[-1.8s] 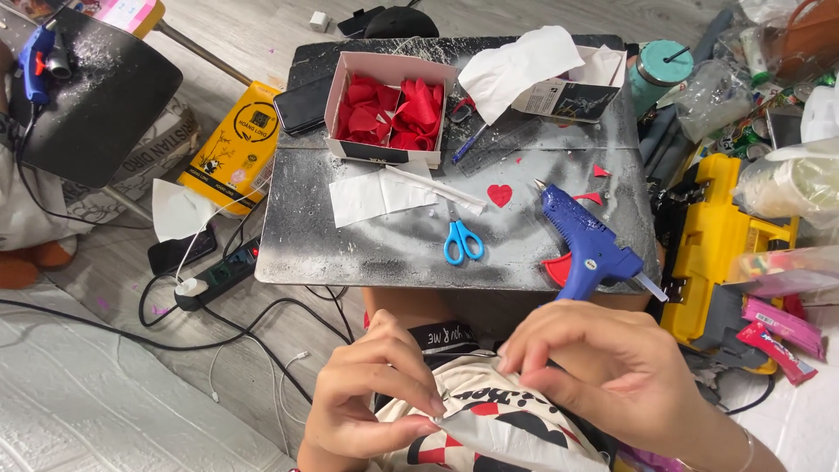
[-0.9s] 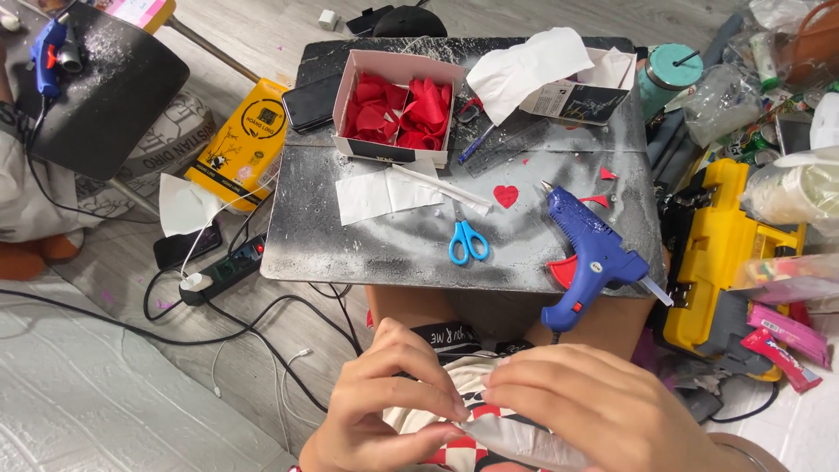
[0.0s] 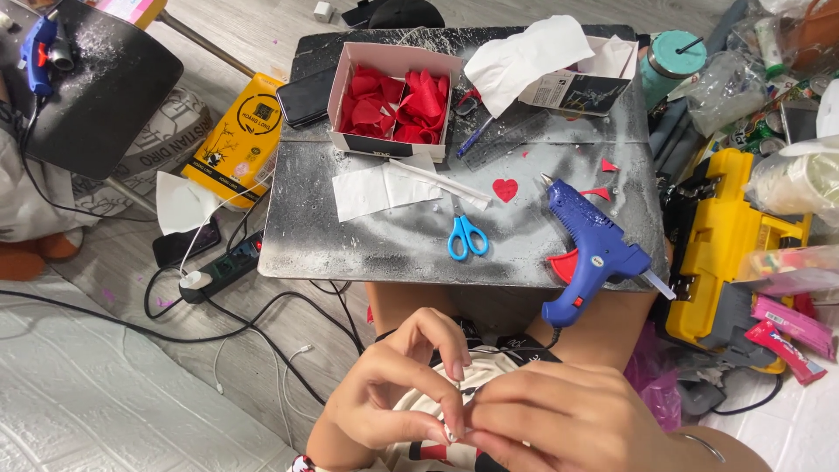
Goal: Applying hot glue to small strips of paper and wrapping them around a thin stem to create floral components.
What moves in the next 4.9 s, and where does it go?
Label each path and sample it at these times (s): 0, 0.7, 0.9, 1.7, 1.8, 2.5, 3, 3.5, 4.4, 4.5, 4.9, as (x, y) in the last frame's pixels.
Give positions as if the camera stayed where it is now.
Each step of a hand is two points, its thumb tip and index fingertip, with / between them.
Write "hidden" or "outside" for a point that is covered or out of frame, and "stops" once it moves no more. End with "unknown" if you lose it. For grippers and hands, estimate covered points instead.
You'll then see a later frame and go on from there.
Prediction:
white paper strip on thin wire stem: (454, 434) (492, 417) (460, 422) (465, 408) (470, 410) (496, 434) (515, 422) (477, 406) (521, 400) (516, 397) (510, 387)
left hand: (450, 435)/(451, 426) (451, 418)/(453, 411) (452, 423)/(454, 416) (458, 417)/(450, 404) (455, 416)/(458, 411) (463, 423)/(465, 411) (458, 411)/(457, 405) (459, 418)/(459, 400) (430, 401)/(425, 378) (424, 397)/(419, 370) (416, 394)/(410, 370)
right hand: (482, 433)/(479, 421) (470, 431)/(461, 407) (473, 427)/(475, 416) (480, 414)/(480, 403) (482, 415)/(481, 404) (482, 430)/(497, 437) (479, 416)/(486, 407) (486, 415)/(487, 401) (540, 434)/(560, 383) (539, 428)/(559, 391) (545, 421)/(570, 358)

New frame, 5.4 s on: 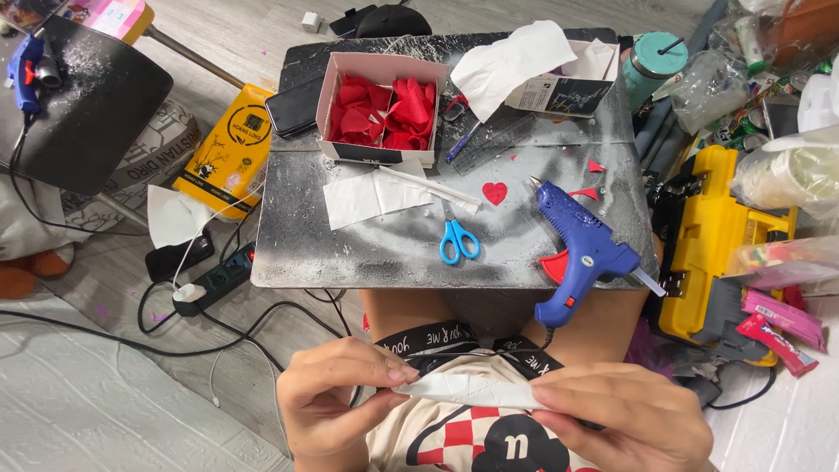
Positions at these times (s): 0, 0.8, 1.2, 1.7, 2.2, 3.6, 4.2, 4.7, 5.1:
white paper strip on thin wire stem: (482, 391) (501, 368) (484, 361) (526, 361) (522, 357) (522, 384) (500, 392) (495, 390) (475, 387)
left hand: (404, 401)/(394, 381) (414, 376)/(433, 356) (453, 372)/(475, 353) (450, 368)/(473, 351) (459, 379)/(473, 350) (468, 385)/(476, 378) (467, 405)/(473, 397) (468, 412)/(476, 388) (473, 409)/(472, 382)
right hand: (535, 418)/(546, 394) (576, 409)/(572, 376) (486, 377)/(498, 359) (593, 389)/(590, 381) (544, 431)/(548, 373) (505, 389)/(511, 379) (508, 397)/(513, 389) (493, 396)/(507, 391) (492, 397)/(497, 380)

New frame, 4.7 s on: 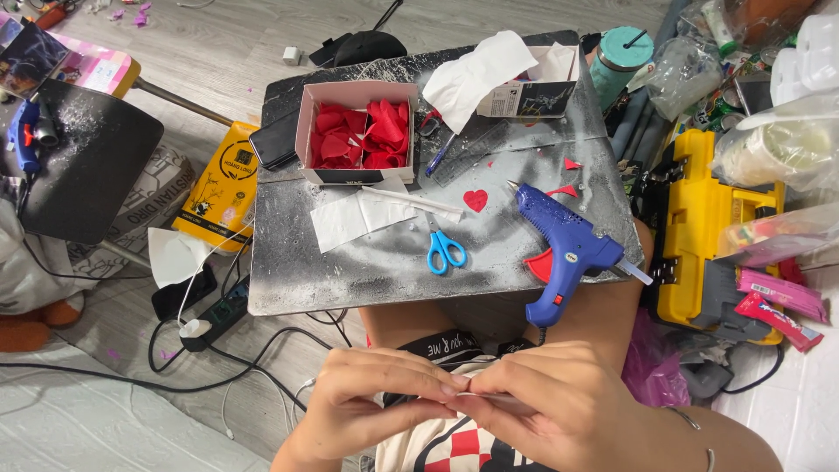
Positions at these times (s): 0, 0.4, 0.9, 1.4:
white paper strip on thin wire stem: (468, 395) (450, 394) (477, 347) (424, 439)
left hand: (446, 420)/(449, 395) (450, 416)/(445, 390) (411, 384)/(416, 356) (395, 405)/(396, 387)
right hand: (467, 401)/(477, 395) (466, 402)/(468, 385) (562, 297)/(571, 277) (560, 294)/(543, 293)

